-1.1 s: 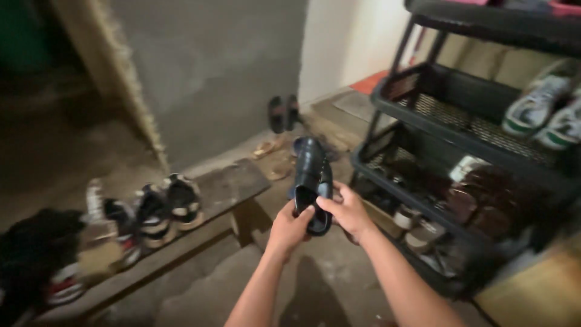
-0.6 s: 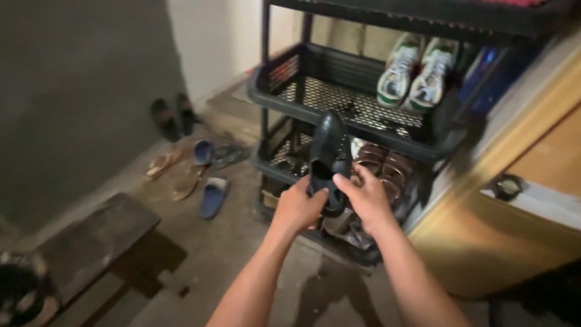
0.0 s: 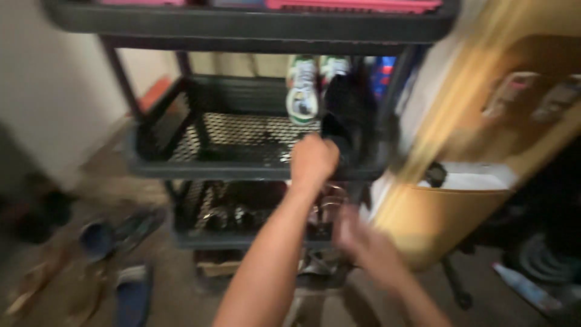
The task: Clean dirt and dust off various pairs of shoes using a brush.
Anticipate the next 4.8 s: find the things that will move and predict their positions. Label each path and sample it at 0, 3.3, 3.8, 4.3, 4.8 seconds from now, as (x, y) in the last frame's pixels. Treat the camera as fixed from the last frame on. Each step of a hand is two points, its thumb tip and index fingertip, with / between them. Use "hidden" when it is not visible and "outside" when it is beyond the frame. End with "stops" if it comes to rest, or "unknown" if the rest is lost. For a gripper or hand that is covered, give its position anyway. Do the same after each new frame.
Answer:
black leather shoe: (343, 118) (353, 105) hidden hidden hidden
left hand: (326, 142)/(320, 144) (348, 129)/(326, 115) (324, 134)/(289, 115) (220, 191)/(166, 175) outside

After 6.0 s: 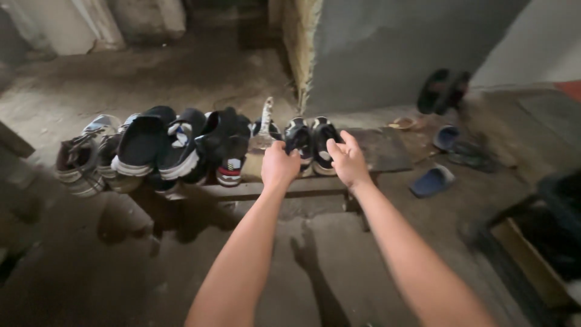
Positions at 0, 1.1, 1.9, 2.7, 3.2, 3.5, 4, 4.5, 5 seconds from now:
black leather shoe: (227, 134) (235, 122) (319, 165) (312, 197) (316, 201) (308, 187) (303, 187) (303, 175) (293, 178)
wide paintbrush with pale bristles: (262, 142) (273, 142) (390, 171) (326, 198) (383, 186) (350, 192) (340, 193) (347, 190) (339, 195)
left hand: (297, 151)/(284, 144) (235, 141)/(225, 138) (319, 192)/(320, 193) (328, 222)/(327, 212) (327, 235)/(327, 227) (329, 234)/(319, 211) (322, 230)/(313, 212) (296, 184)/(313, 182) (273, 179)/(299, 178)
right hand: (329, 141)/(341, 131) (284, 136)/(288, 134) (391, 171)/(396, 158) (316, 202)/(321, 179) (362, 183)/(370, 171) (346, 191)/(346, 182) (341, 201)/(339, 187) (345, 197)/(348, 185) (335, 197)/(336, 185)

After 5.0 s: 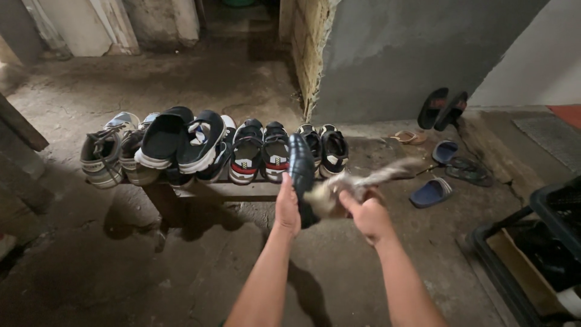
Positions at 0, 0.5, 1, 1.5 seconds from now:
black leather shoe: (302, 176) (300, 166) (314, 179) (308, 183)
wide paintbrush with pale bristles: (347, 189) (353, 189) (300, 200) (299, 207)
left hand: (285, 174)/(308, 176) (297, 180)/(308, 180) (326, 220)/(324, 204) (329, 221)/(322, 211)
right hand: (343, 192)/(344, 182) (336, 209)/(335, 201) (304, 212)/(298, 192) (308, 208)/(303, 192)

